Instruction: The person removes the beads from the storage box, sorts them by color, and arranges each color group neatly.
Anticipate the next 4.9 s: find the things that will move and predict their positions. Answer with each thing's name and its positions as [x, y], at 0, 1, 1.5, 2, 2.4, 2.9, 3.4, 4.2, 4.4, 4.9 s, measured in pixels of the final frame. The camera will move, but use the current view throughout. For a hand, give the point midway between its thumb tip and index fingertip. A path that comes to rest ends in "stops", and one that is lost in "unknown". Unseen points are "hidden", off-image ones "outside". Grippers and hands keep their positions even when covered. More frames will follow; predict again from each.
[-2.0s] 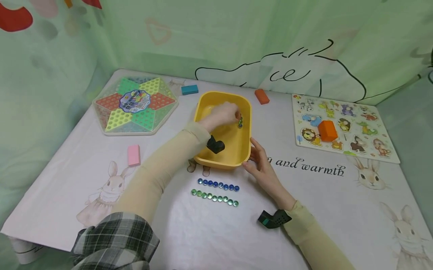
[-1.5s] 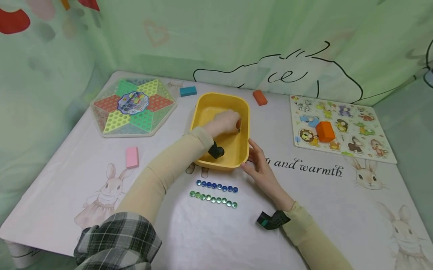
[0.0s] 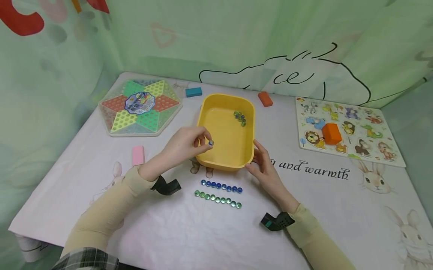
blue glass bead: [211, 143] [197, 179] stops
left hand: [221, 144] [207, 180] [208, 181] [213, 176] [240, 147] [252, 122] [253, 123] [245, 128] [239, 130] [229, 139]

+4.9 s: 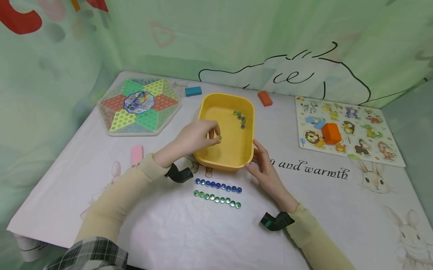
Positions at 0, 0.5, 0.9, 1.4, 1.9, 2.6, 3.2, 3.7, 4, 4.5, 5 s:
green glass bead: [219, 137] [200, 152] [191, 179] [190, 190] stops
blue glass bead: [243, 126] [243, 126] [243, 126] [243, 126] [243, 126] [243, 126] [243, 126] hidden hidden hidden [220, 136]
left hand: [229, 139] [210, 153] [201, 180] [200, 191] [201, 191] [228, 156] [257, 119] [250, 128] [252, 129] [247, 129] [230, 138]

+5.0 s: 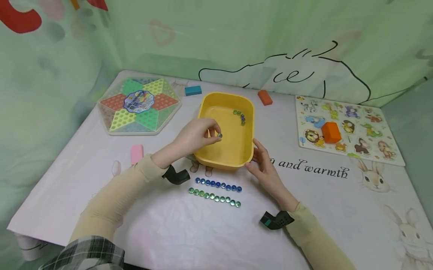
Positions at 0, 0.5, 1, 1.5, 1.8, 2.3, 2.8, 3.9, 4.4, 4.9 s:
blue glass bead: [220, 136] [205, 162] [192, 178] stops
green glass bead: [235, 113] [235, 113] [235, 113] [235, 113] [235, 113] [235, 113] hidden hidden hidden [220, 128]
left hand: [230, 137] [215, 165] [204, 178] [204, 178] [201, 171] [217, 157] [246, 127] [253, 123] [242, 124] [230, 129]

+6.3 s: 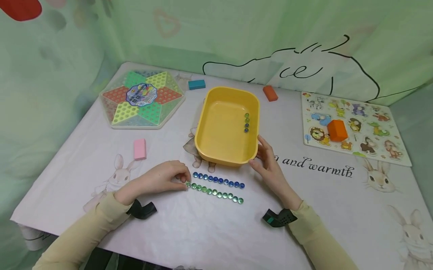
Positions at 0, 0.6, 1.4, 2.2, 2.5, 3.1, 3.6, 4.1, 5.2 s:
blue glass bead: [246, 130] [246, 130] [246, 130] [246, 130] [243, 132] [239, 134] [215, 145] [194, 168] [190, 173]
left hand: [199, 185] [198, 183] [242, 136] [255, 130] [256, 134] [246, 133] [224, 144] [203, 168] [200, 174]

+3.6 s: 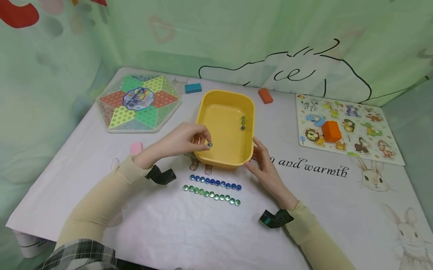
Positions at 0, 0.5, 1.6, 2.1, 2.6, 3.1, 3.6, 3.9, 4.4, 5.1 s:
blue glass bead: [210, 145] [190, 169] [187, 175] stops
blue glass bead: [243, 127] [243, 127] [243, 127] [243, 127] [243, 127] [243, 127] hidden hidden hidden [221, 131]
left hand: [220, 146] [200, 170] [197, 176] [210, 173] [254, 137] [255, 123] [253, 128] [254, 131] [249, 128] [230, 132]

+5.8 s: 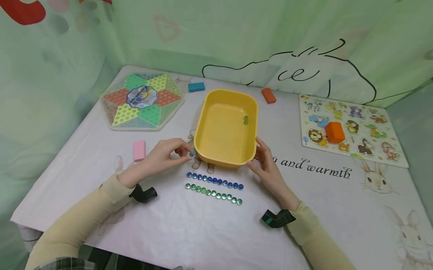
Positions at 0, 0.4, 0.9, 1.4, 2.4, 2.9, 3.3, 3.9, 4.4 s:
blue glass bead: [192, 154] [186, 168] [184, 172] stops
left hand: [201, 155] [195, 168] [193, 173] [194, 174] [216, 145] [248, 128] [252, 122] [256, 123] [255, 131]

